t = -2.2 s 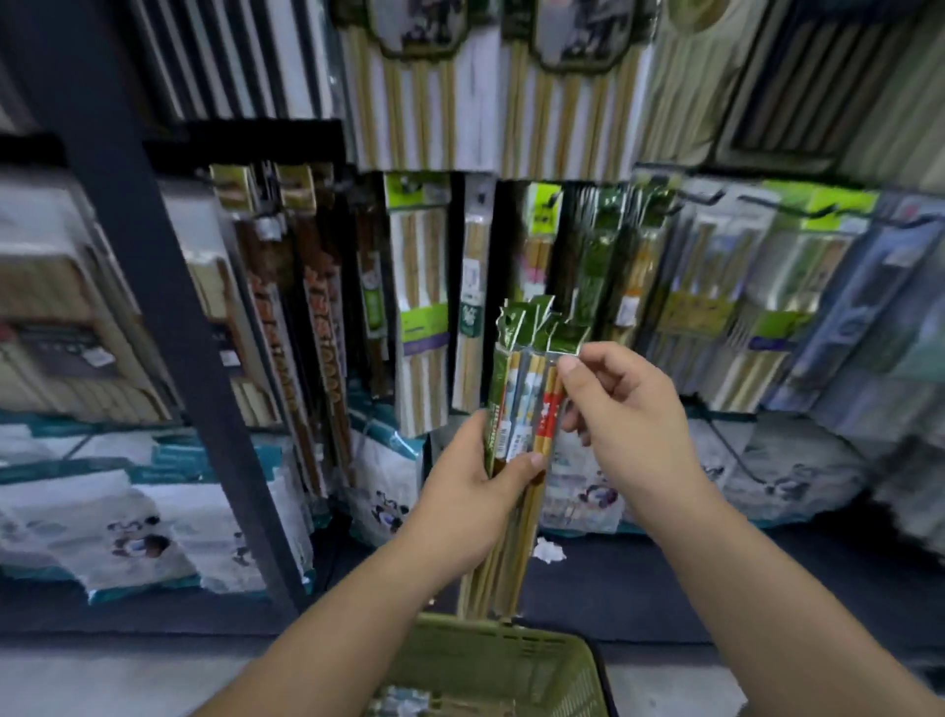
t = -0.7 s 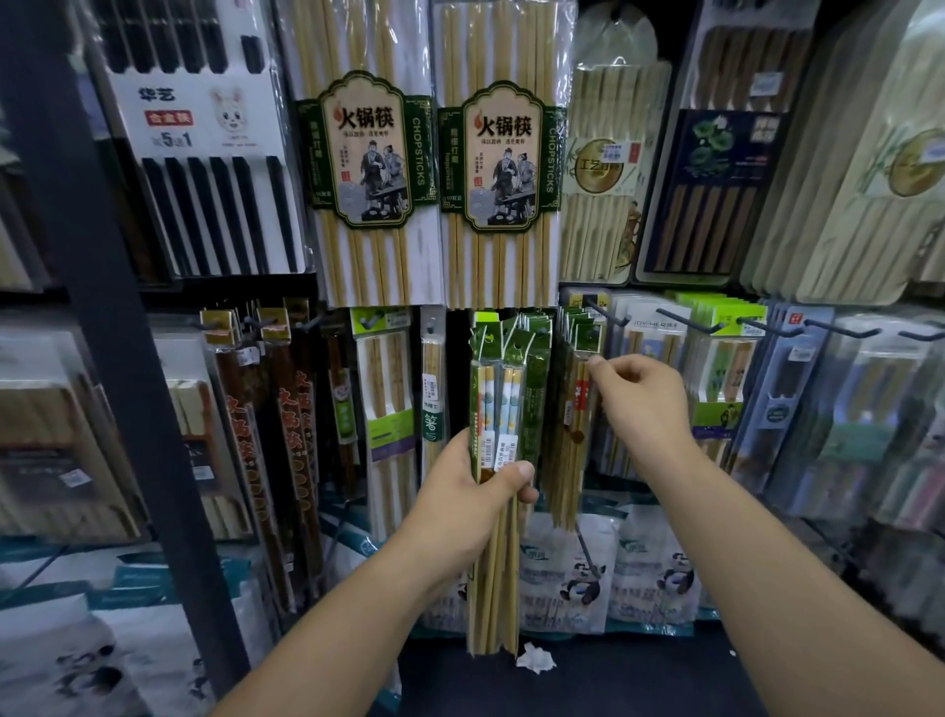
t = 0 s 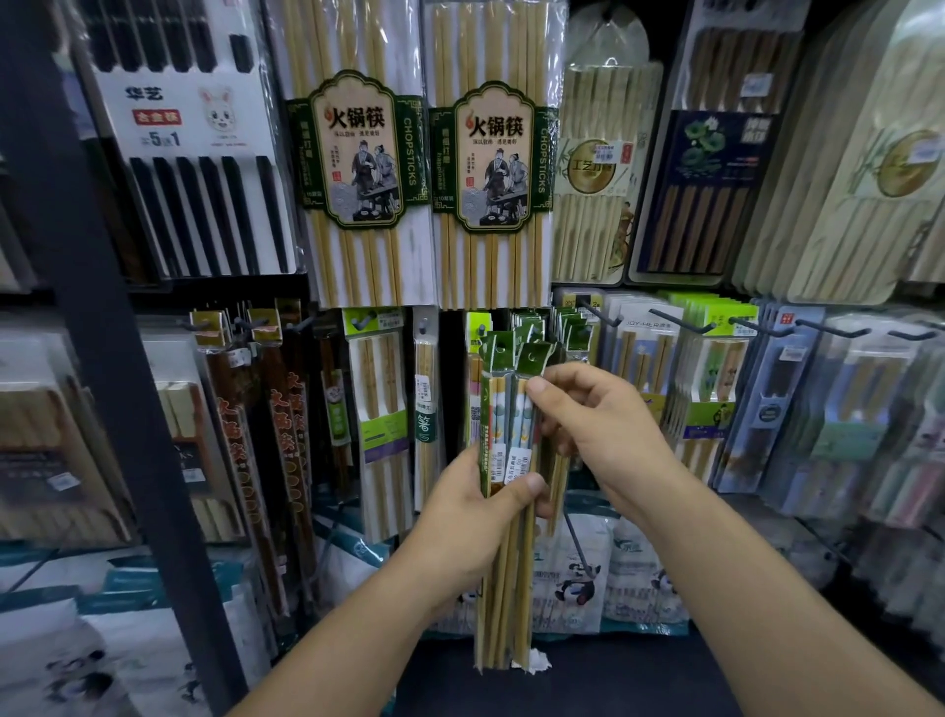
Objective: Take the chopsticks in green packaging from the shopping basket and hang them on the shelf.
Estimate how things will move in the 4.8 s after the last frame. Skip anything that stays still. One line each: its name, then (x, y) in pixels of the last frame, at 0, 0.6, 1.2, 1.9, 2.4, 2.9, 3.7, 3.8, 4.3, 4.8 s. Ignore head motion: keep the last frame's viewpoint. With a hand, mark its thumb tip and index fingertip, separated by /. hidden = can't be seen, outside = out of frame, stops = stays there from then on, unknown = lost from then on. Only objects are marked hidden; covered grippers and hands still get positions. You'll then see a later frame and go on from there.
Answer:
green-topped chopstick pack with red label: (527, 495) (590, 469) (603, 463) (579, 450) (563, 469) hidden hidden hidden hidden hidden
green-topped chopstick pack with blue bands: (514, 480) (496, 483) (504, 482) (506, 480) (521, 484) (548, 477) (568, 425) (568, 425) hidden hidden
green-topped chopstick pack with red label: (490, 495) (480, 498) (483, 494) (485, 492) (498, 499) (486, 517) stops
left hand: (534, 474)/(532, 454) (509, 460)/(509, 457) (519, 455)/(515, 450) (523, 458)/(516, 449) (541, 464)/(536, 452) (499, 451)/(520, 477) (513, 447)/(521, 451) (515, 449)/(518, 452) (513, 453)/(499, 442) (521, 459)/(511, 443)
right hand: (529, 383)/(529, 387) (586, 338)/(570, 353) (599, 340)/(585, 358) (585, 346)/(585, 385) (539, 361)/(532, 376) (580, 345)/(567, 364) (592, 341)/(594, 373) (587, 344)/(582, 375) (588, 344)/(571, 359) (594, 335)/(576, 349)

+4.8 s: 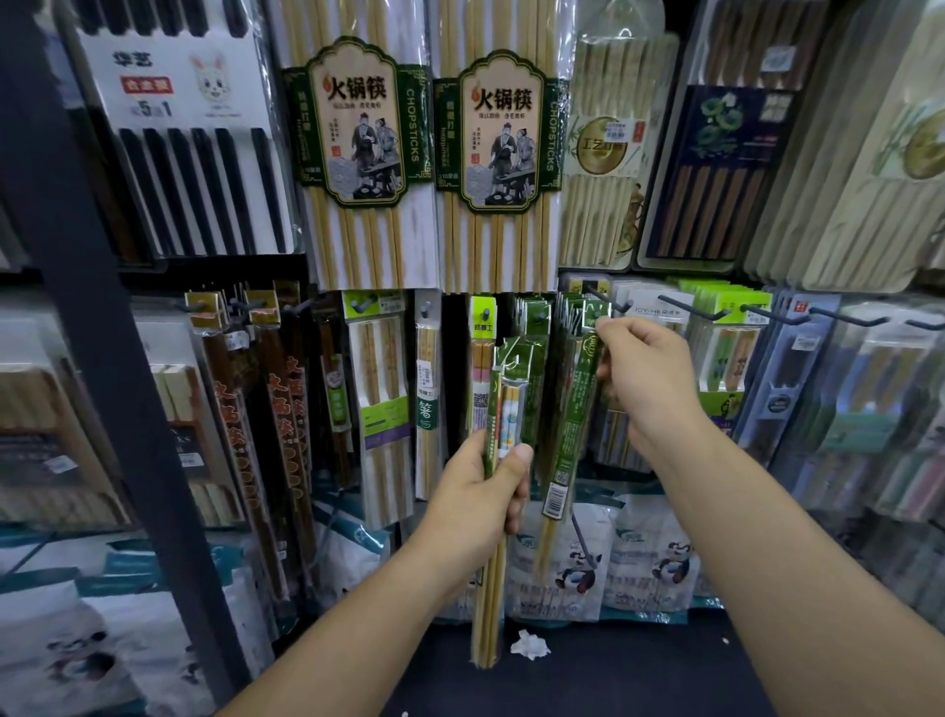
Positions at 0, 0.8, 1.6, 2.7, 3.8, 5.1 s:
green-topped chopstick pack with blue bands: (501, 495) (521, 488) (581, 448) (579, 451) hidden hidden
green-topped chopstick pack with red label: hidden hidden (513, 492) (552, 450) (586, 447) hidden
green-topped chopstick pack with red label: (487, 500) (501, 500) (503, 491) (496, 484) (546, 446) (570, 409)
left hand: (524, 447)/(514, 431) (539, 446)/(536, 436) (519, 428)/(530, 445) (513, 421)/(548, 430) (569, 412)/(569, 428) (570, 388)/(544, 376)
right hand: (601, 320)/(583, 335) (583, 336)/(569, 368) (601, 320)/(589, 353) (592, 328)/(576, 345) (591, 330)/(577, 344) (584, 343)/(590, 326)

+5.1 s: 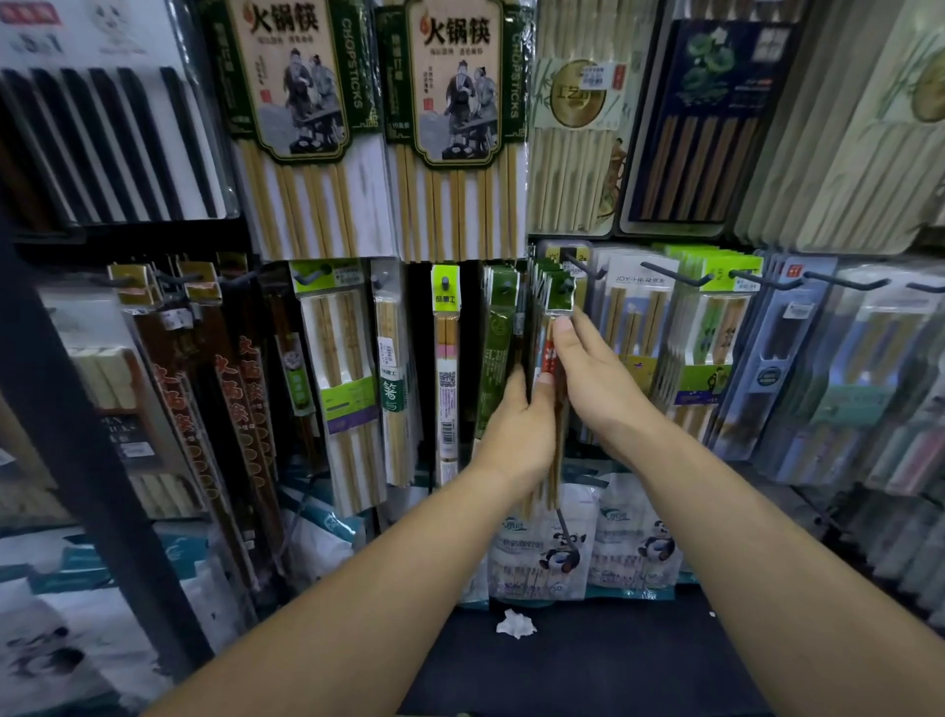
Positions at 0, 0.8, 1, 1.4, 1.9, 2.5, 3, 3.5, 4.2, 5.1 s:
left hand: (544, 364)/(519, 352) (473, 584)/(488, 585) (345, 665)/(353, 676) outside outside outside outside outside outside outside
right hand: (558, 314)/(567, 297) (548, 535)/(542, 547) (450, 702)/outside outside outside outside outside outside outside outside

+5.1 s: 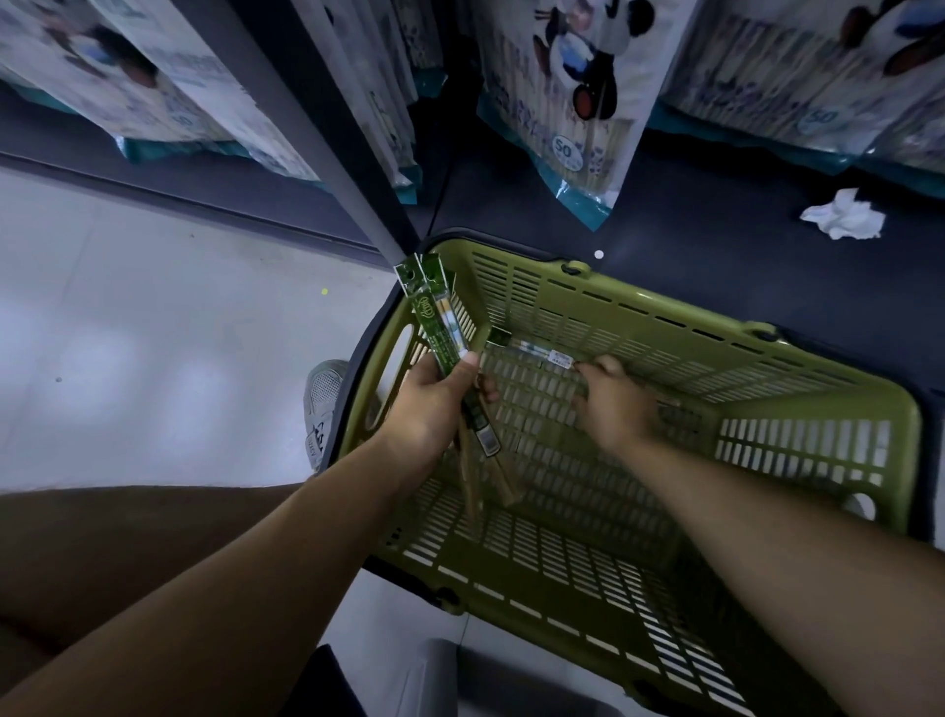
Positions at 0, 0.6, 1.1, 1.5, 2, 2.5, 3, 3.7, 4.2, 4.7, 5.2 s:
green-topped chopstick pack with pastel bands: (579, 367) (555, 394) (594, 357) outside hidden hidden hidden hidden hidden hidden hidden
green-topped chopstick pack with pastel bands: hidden hidden (551, 323) (944, 110) hidden hidden hidden hidden hidden hidden hidden
green-backed chopstick pack: (465, 392) (466, 386) (532, 322) (897, 101) hidden hidden hidden hidden hidden hidden hidden
green-topped chopstick pack with pastel bands: (458, 396) (465, 393) (517, 331) hidden hidden hidden hidden hidden hidden hidden hidden
left hand: (468, 352)/(477, 358) (480, 356)/(486, 359) (581, 267)/(598, 256) unknown
right hand: (580, 397)/(577, 375) (550, 415)/(557, 406) (573, 373)/(613, 371) unknown

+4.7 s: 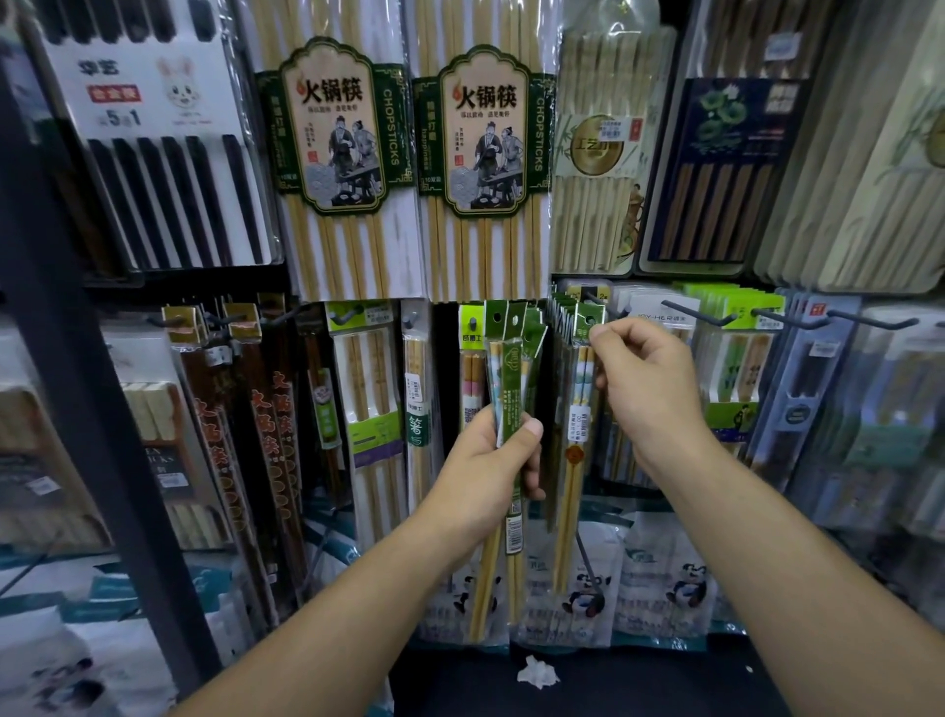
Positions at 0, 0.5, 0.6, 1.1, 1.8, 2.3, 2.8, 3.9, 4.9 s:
green-backed chopstick pack: (512, 458) (513, 467) (512, 468) (532, 464) (586, 451) (590, 439) (567, 453) hidden hidden
green-topped chopstick pack with pastel bands: hidden hidden hidden hidden (523, 457) (519, 468) (539, 463) (571, 451) (580, 464)
green-topped chopstick pack with pastel bands: (498, 461) (499, 467) (498, 468) (517, 461) (521, 458) (513, 464) (526, 460) (546, 447) (569, 454)
left hand: (534, 423)/(538, 432) (535, 401)/(535, 417) (521, 400)/(532, 427) (546, 406)/(551, 410) (566, 404)/(574, 416) (528, 400)/(546, 428) (549, 405)/(553, 435) (561, 415)/(563, 444) (581, 424)/(589, 428)
right hand: (597, 326)/(588, 352) (593, 334)/(590, 362) (600, 337)/(600, 362) (564, 339)/(564, 357) (597, 327)/(587, 357) (595, 330)/(595, 358) (578, 350)/(568, 365) (597, 327)/(592, 353) (599, 330)/(587, 357)

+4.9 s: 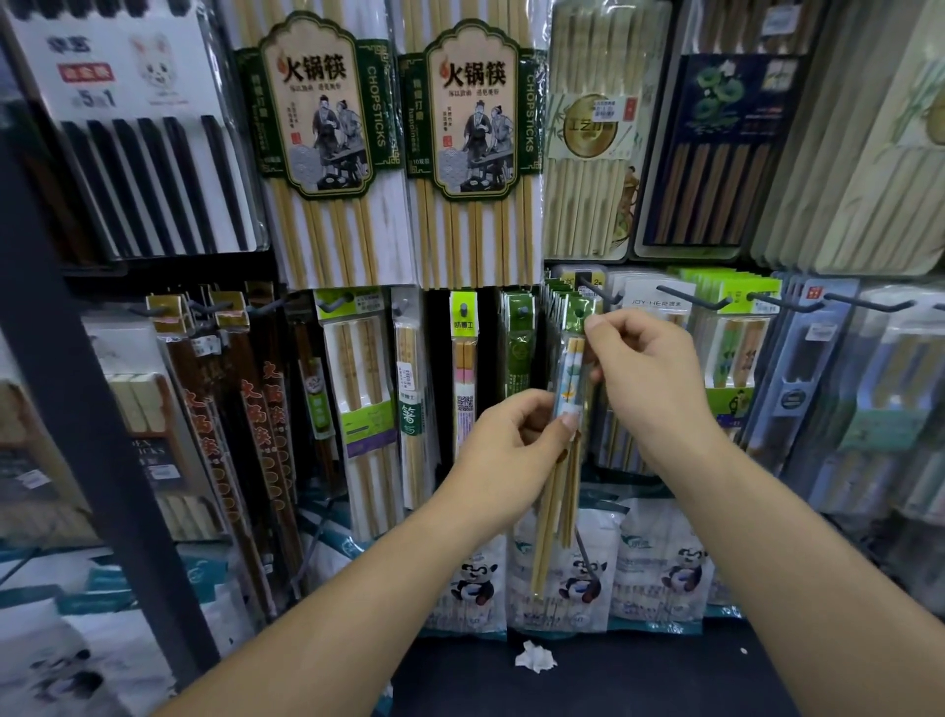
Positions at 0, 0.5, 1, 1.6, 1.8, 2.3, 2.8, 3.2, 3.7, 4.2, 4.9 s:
green-topped chopstick pack with pastel bands: (561, 441) (574, 438) (573, 425) (570, 414) stops
left hand: (574, 411)/(582, 414) (574, 423)/(575, 416) (570, 366)/(545, 346) (574, 343)/(541, 327) (574, 341)/(537, 329) (549, 454)/(545, 441) (519, 357)/(499, 344) (516, 358)/(507, 343) (463, 431)/(465, 468) (463, 361)/(449, 349) (466, 393)/(476, 371)
right hand: (592, 315)/(580, 342) (594, 310)/(590, 346) (596, 341)/(603, 348) (585, 344)/(573, 324) (581, 347)/(565, 331) (620, 408)/(603, 405) (535, 384)/(536, 356) (525, 378)/(528, 355) (529, 453)/(525, 421) (462, 389)/(485, 354) (462, 400)/(483, 366)

